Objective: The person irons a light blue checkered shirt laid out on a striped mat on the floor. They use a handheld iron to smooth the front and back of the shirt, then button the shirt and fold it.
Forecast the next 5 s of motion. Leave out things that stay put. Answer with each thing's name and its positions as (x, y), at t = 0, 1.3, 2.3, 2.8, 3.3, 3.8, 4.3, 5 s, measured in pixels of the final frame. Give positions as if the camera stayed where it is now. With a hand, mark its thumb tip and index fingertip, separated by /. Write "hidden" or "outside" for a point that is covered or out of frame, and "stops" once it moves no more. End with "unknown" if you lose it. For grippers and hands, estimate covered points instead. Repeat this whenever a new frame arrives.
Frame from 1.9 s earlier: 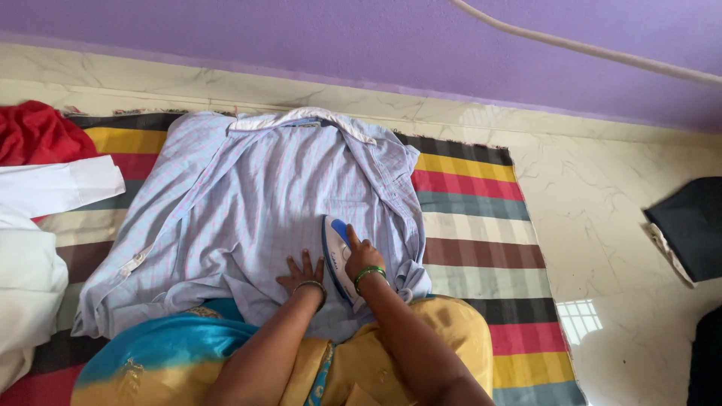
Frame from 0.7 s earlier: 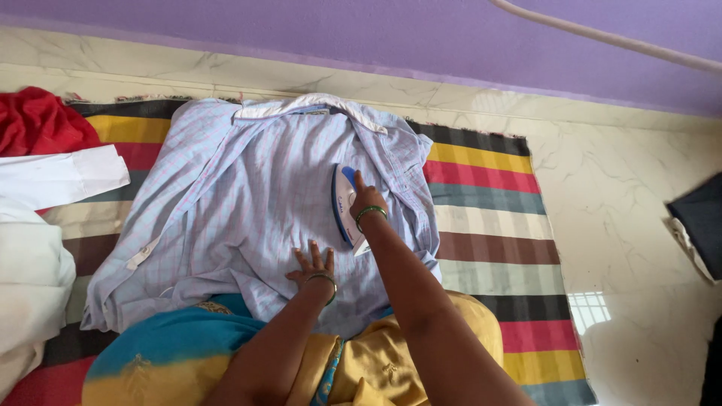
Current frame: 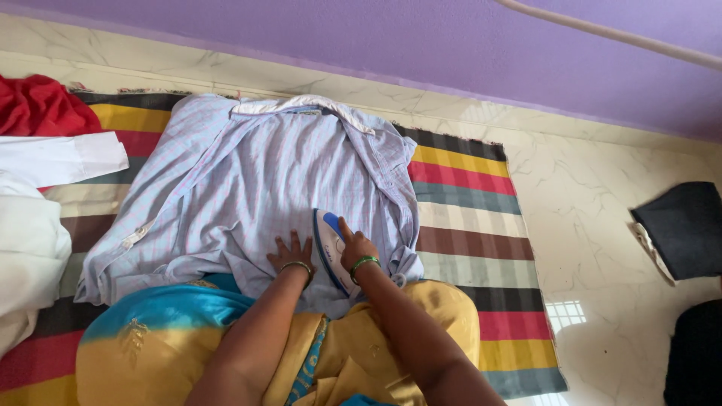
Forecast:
blue and white iron: (334, 250) (336, 185) (403, 189) (468, 190) (463, 201) (473, 225) (466, 223) (470, 220)
light blue checkered shirt: (273, 197) (273, 197) (273, 197) (273, 197) (273, 197) (273, 197) (275, 198) (308, 197)
left hand: (316, 269)/(309, 236) (309, 284)/(311, 235) (309, 266)/(304, 250) (308, 267)/(301, 248) (308, 267)/(304, 247) (305, 259)/(296, 244) (261, 249)/(229, 233) (333, 241)/(330, 241)
right hand: (348, 250)/(342, 217) (344, 183)/(345, 153) (406, 195)/(417, 196) (467, 199)/(472, 207) (459, 217)/(469, 218) (460, 234)/(469, 231) (454, 234)/(461, 231) (424, 233)/(430, 236)

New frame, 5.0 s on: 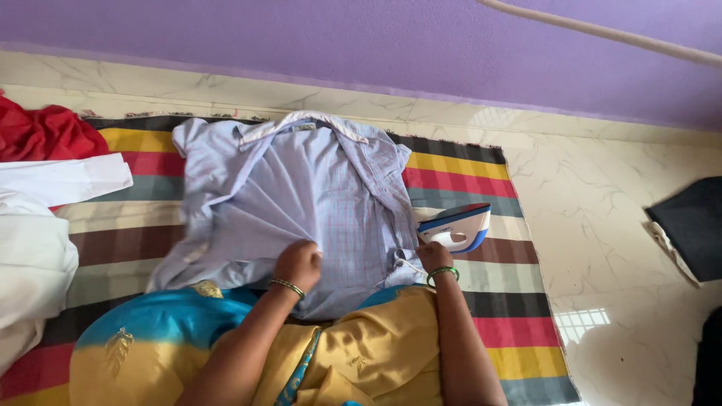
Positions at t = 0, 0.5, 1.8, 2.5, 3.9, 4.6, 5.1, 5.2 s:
light blue checkered shirt: (291, 212) (315, 216) (367, 240) (337, 226) (345, 193) (347, 194) (344, 188) (347, 187)
left hand: (317, 254)/(314, 255) (271, 226)/(242, 211) (336, 284)/(322, 246) (290, 226)/(287, 214) (293, 261)/(269, 229) (272, 235)/(258, 244) (269, 251)/(254, 246) (285, 246)/(264, 248)
right hand: (417, 245)/(423, 248) (359, 255)/(366, 252) (370, 248)/(374, 244) (369, 230)/(387, 197) (360, 244)/(363, 234) (342, 281)/(341, 268) (387, 256)/(382, 251) (387, 253)/(383, 248)

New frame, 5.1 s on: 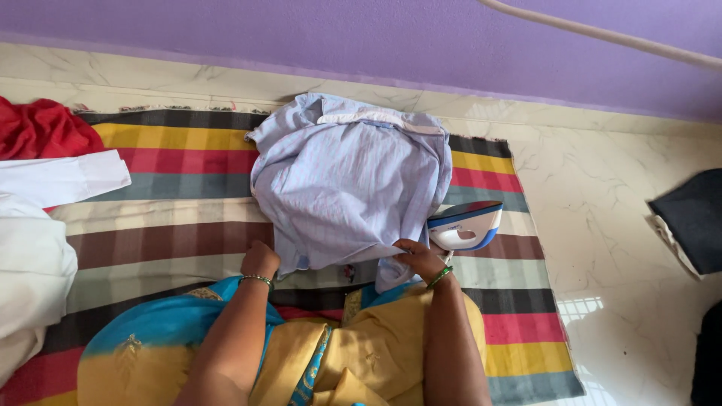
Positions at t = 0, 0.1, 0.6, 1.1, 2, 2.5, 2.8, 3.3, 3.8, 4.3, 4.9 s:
blue and white iron: (465, 227) (465, 227) (465, 227) (465, 227) (465, 227) (465, 227) (465, 227) (465, 227) (465, 227) (465, 227) (469, 212)
light blue checkered shirt: (350, 186) (353, 186) (357, 175) (344, 197) (338, 205) (340, 206) (334, 205) (330, 204) (326, 199) stops
left hand: (273, 251)/(258, 246) (289, 246)/(268, 248) (262, 196)/(262, 193) (231, 257)/(218, 249) (235, 214)/(214, 212) (246, 201)/(233, 195) (206, 172)/(196, 167) (255, 208)/(224, 194) (197, 252)/(187, 253) (318, 265)/(309, 235) (326, 288)/(308, 249)
right hand: (396, 257)/(391, 251) (396, 254)/(391, 248) (406, 233)/(400, 225) (368, 300)/(366, 293) (335, 296)/(345, 287) (335, 297)/(345, 287) (336, 296)/(346, 286) (335, 294)/(344, 286) (338, 295)/(347, 287) (471, 254)/(487, 265) (474, 216)/(488, 216)

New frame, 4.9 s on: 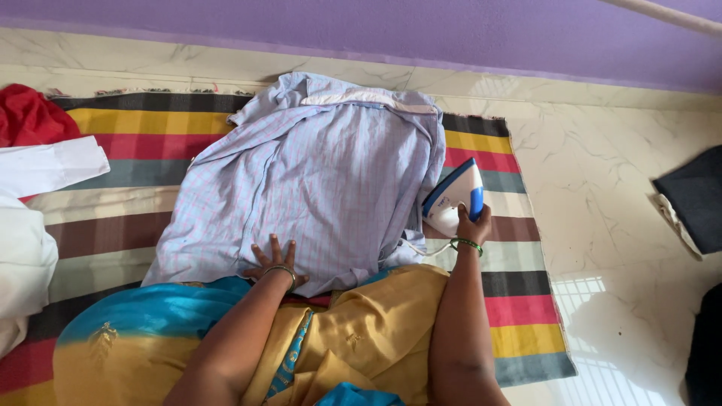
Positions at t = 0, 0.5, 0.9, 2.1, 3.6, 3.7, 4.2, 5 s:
blue and white iron: (455, 200) (394, 171) (331, 229) (339, 212) (329, 217) (324, 228) (324, 230) (327, 201)
right hand: (461, 204)/(475, 204) (405, 176)/(424, 174) (331, 214)/(347, 196) (339, 202)/(357, 174) (332, 212)/(341, 180) (329, 223)/(337, 191) (329, 225)/(339, 194) (333, 196)/(342, 165)

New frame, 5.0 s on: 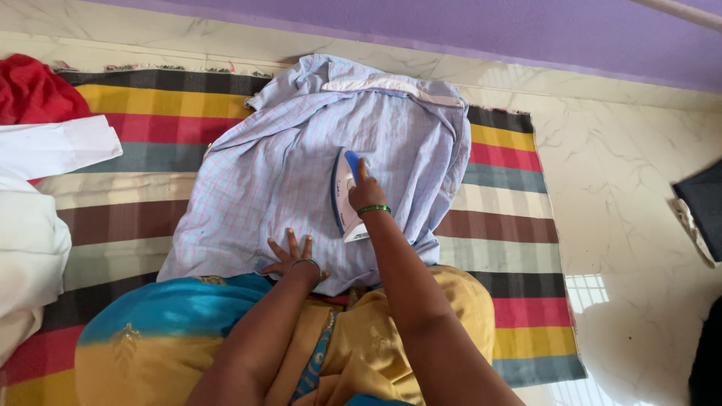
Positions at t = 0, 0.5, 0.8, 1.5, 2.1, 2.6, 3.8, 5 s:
blue and white iron: (351, 194) (343, 227) (343, 227) (349, 186) (339, 227) (342, 223) (340, 218) (349, 175)
left hand: (330, 275)/(308, 236) (329, 274)/(308, 233) (331, 276)/(308, 234) (331, 279)/(310, 238) (334, 273)/(309, 234) (331, 265)/(308, 226) (331, 249)/(308, 224) (335, 261)/(316, 228)
right hand: (354, 188)/(366, 157) (348, 226)/(354, 193) (349, 224)/(356, 190) (352, 180)/(364, 150) (345, 225)/(346, 191) (347, 221)/(351, 187) (347, 214)/(348, 181) (353, 166)/(365, 138)

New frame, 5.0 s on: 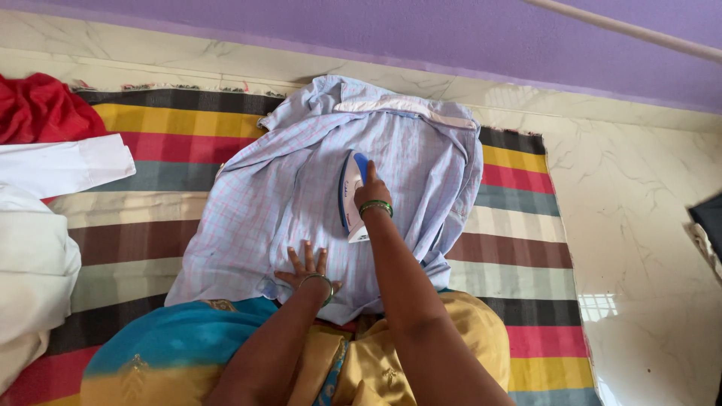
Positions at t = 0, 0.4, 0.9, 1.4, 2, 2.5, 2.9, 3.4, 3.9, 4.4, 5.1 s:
blue and white iron: (357, 196) (356, 206) (351, 237) (353, 236) (363, 189) (356, 211) (353, 241) (354, 237) (357, 199) (354, 214) (349, 246)
left hand: (342, 283)/(323, 249) (342, 286)/(325, 249) (335, 262)/(325, 232) (336, 275)/(328, 243) (338, 274)/(330, 245) (338, 273)/(330, 242) (339, 263)/(329, 234) (335, 273)/(327, 243) stops
right hand: (361, 187)/(373, 159) (361, 199)/(369, 168) (358, 233)/(362, 199) (359, 233)/(367, 199) (367, 179)/(381, 152) (360, 206)/(367, 173) (358, 239)/(363, 205) (358, 234)/(366, 202) (361, 192)/(373, 163) (358, 208)/(366, 176) (356, 244)/(359, 210)

